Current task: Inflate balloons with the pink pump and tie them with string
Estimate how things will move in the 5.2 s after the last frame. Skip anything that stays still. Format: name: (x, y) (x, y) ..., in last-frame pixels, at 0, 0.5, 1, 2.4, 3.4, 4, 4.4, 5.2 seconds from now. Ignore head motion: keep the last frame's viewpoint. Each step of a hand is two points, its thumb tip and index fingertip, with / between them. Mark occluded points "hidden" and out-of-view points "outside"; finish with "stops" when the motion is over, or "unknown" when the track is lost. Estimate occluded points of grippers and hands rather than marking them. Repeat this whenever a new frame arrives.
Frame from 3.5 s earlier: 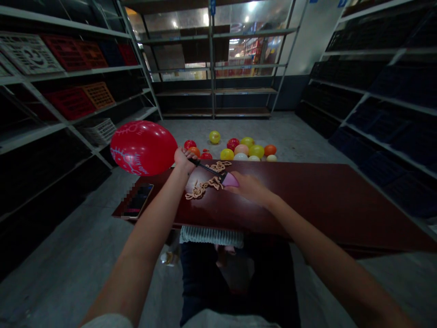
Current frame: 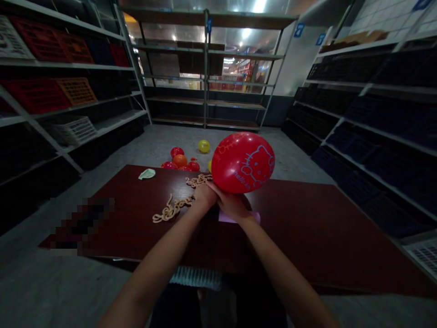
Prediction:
red Hello Kitty balloon: (243, 162) (227, 157) (226, 159) (243, 158) (241, 157) (243, 157) (241, 158) (226, 157)
short beige string: hidden hidden hidden (213, 169) (231, 189) (237, 192) (232, 183) (233, 179)
left hand: (214, 191)/(212, 191) (216, 187)/(213, 190) (223, 191)/(217, 192) (215, 169)/(213, 170) (221, 180)/(224, 181) (236, 196)/(237, 199) (230, 183)/(233, 184) (230, 185)/(230, 175)
right hand: (219, 197)/(208, 181) (221, 189)/(219, 182) (223, 187)/(220, 190) (234, 177)/(231, 177) (234, 178)/(231, 178) (236, 177)/(233, 177) (232, 179)/(228, 179) (230, 180)/(226, 179)

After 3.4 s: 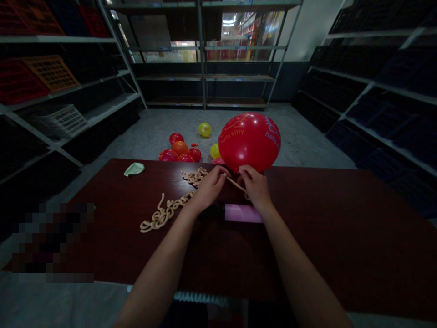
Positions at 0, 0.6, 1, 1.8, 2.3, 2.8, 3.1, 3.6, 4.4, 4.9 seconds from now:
red Hello Kitty balloon: (249, 142) (252, 142) (250, 144) (228, 144) (223, 145) (230, 147) (231, 146) (219, 124) (229, 118) (200, 139)
short beige string: (236, 185) (245, 189) (238, 179) (240, 175) (235, 176) (228, 178) (236, 170) (221, 144) (220, 153) (242, 162)
left hand: (223, 175)/(227, 176) (244, 195)/(245, 197) (235, 180)/(239, 182) (235, 183)/(236, 170) (228, 176)/(230, 176) (226, 182)/(234, 177) (231, 177)/(237, 173) (217, 135)/(216, 138) (216, 136)/(218, 140) (235, 162)/(239, 160)
right hand: (241, 171)/(236, 171) (243, 169)/(239, 169) (238, 173)/(233, 172) (235, 176)/(230, 173) (230, 176)/(227, 177) (228, 176)/(226, 172) (240, 167)/(238, 167) (222, 144)/(223, 155) (221, 147)/(218, 156) (234, 142)/(236, 150)

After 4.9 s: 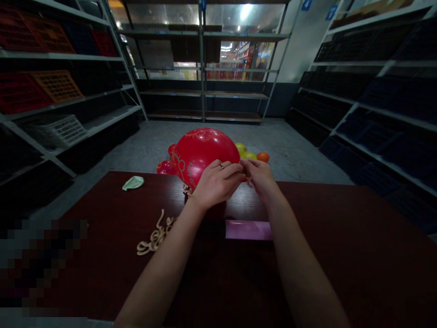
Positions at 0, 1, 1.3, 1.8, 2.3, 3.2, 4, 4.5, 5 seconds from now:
red Hello Kitty balloon: (205, 155) (238, 129) (229, 161) (235, 162) (226, 155) (229, 162) (227, 157) (228, 141) (233, 154)
short beige string: (247, 179) (246, 169) (226, 164) (229, 164) (228, 162) (242, 152) (243, 152) (241, 153) (238, 155)
left hand: (240, 179)/(245, 177) (235, 164)/(233, 165) (231, 160)/(229, 165) (242, 160)/(237, 167) (235, 157)/(241, 156) (235, 159)/(243, 153) (236, 164)/(242, 154) (236, 164)/(237, 154) (233, 157)/(232, 160)
right hand: (238, 158)/(240, 166) (245, 155)/(241, 170) (242, 164)/(237, 159) (236, 166)/(232, 166) (227, 167)/(224, 162) (236, 162)/(234, 159) (238, 160)/(235, 160) stops

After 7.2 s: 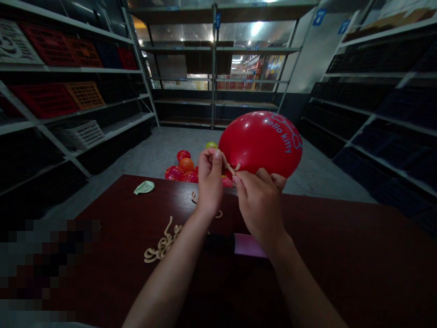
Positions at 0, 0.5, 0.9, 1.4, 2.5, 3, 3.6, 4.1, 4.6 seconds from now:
red Hello Kitty balloon: (260, 148) (250, 147) (244, 147) (232, 114) hidden hidden hidden hidden hidden
pink hand pump: (247, 245) (247, 245) (247, 245) (247, 245) (249, 244) (245, 249) (264, 314) outside outside
pale green balloon: (144, 188) (144, 188) (144, 188) (144, 188) (147, 189) (155, 203) (183, 225) (188, 223) (193, 230)
short beige string: (229, 168) (221, 171) (211, 170) (236, 157) hidden hidden hidden hidden hidden
left hand: (218, 151)/(221, 151) (207, 149)/(221, 158) (198, 147)/(214, 152) (242, 159)/(244, 149) (144, 195)/(142, 188) (157, 209)/(161, 209) (188, 221)/(190, 224) (192, 223)/(192, 223) (200, 230)/(202, 229)
right hand: (237, 176)/(231, 183) (232, 181)/(228, 191) (226, 186)/(222, 195) (259, 209)/(254, 200) (239, 250)/(239, 228) (236, 253)/(241, 231) (253, 276)/(240, 290) (245, 291)/(236, 299) (243, 293)/(236, 298)

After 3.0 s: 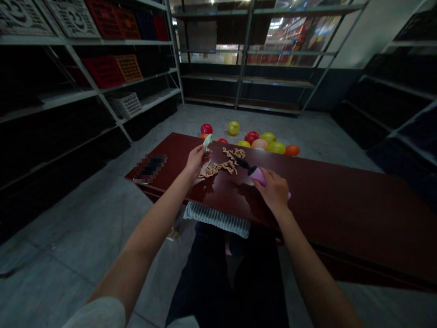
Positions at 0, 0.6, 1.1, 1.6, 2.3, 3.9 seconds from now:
pink hand pump: (262, 178) (269, 200) (266, 205) (266, 205) (266, 204) (244, 177)
pale green balloon: (208, 140) (222, 160) (225, 159) (230, 161) (234, 162) (180, 132)
left hand: (207, 146)/(210, 146) (224, 159)/(225, 160) (227, 160)/(227, 160) (233, 162)/(234, 163) (239, 164)/(238, 169) (194, 130)/(202, 133)
right hand: (255, 179)/(260, 169) (266, 182)/(256, 192) (261, 186)/(253, 195) (260, 187)/(253, 194) (261, 186)/(254, 194) (248, 183)/(251, 173)

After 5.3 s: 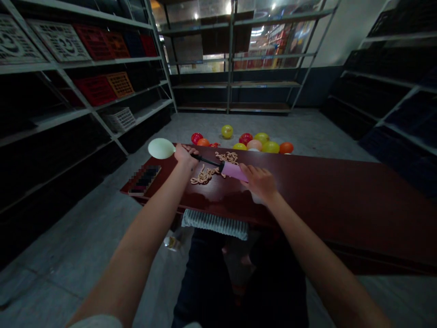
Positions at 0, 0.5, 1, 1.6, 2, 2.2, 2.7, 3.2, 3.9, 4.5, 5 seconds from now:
pink hand pump: (234, 171) (241, 170) (248, 167) (235, 173) (239, 170) (242, 167) (246, 164) (237, 171) (243, 165) (232, 174) (240, 172)
pale green balloon: (161, 149) (151, 141) (201, 137) (155, 141) (146, 124) (172, 114) (200, 122) (148, 125) (189, 122) (167, 148) (150, 130)
left hand: (181, 138)/(184, 148) (168, 130)/(177, 140) (216, 131)/(223, 144) (177, 136)/(182, 146) (170, 118)/(177, 130) (193, 115)/(199, 128) (219, 126)/(223, 138) (174, 125)/(178, 134) (211, 122)/(215, 134) (190, 146)/(189, 153) (174, 126)/(180, 134)
right hand: (244, 180)/(241, 167) (248, 177)/(251, 168) (250, 176)/(255, 169) (240, 180)/(246, 173) (242, 179)/(246, 172) (244, 178)/(249, 171) (245, 174)/(251, 168) (240, 179)/(246, 172) (245, 176)/(250, 169) (238, 182)/(243, 176) (242, 180)/(247, 173)

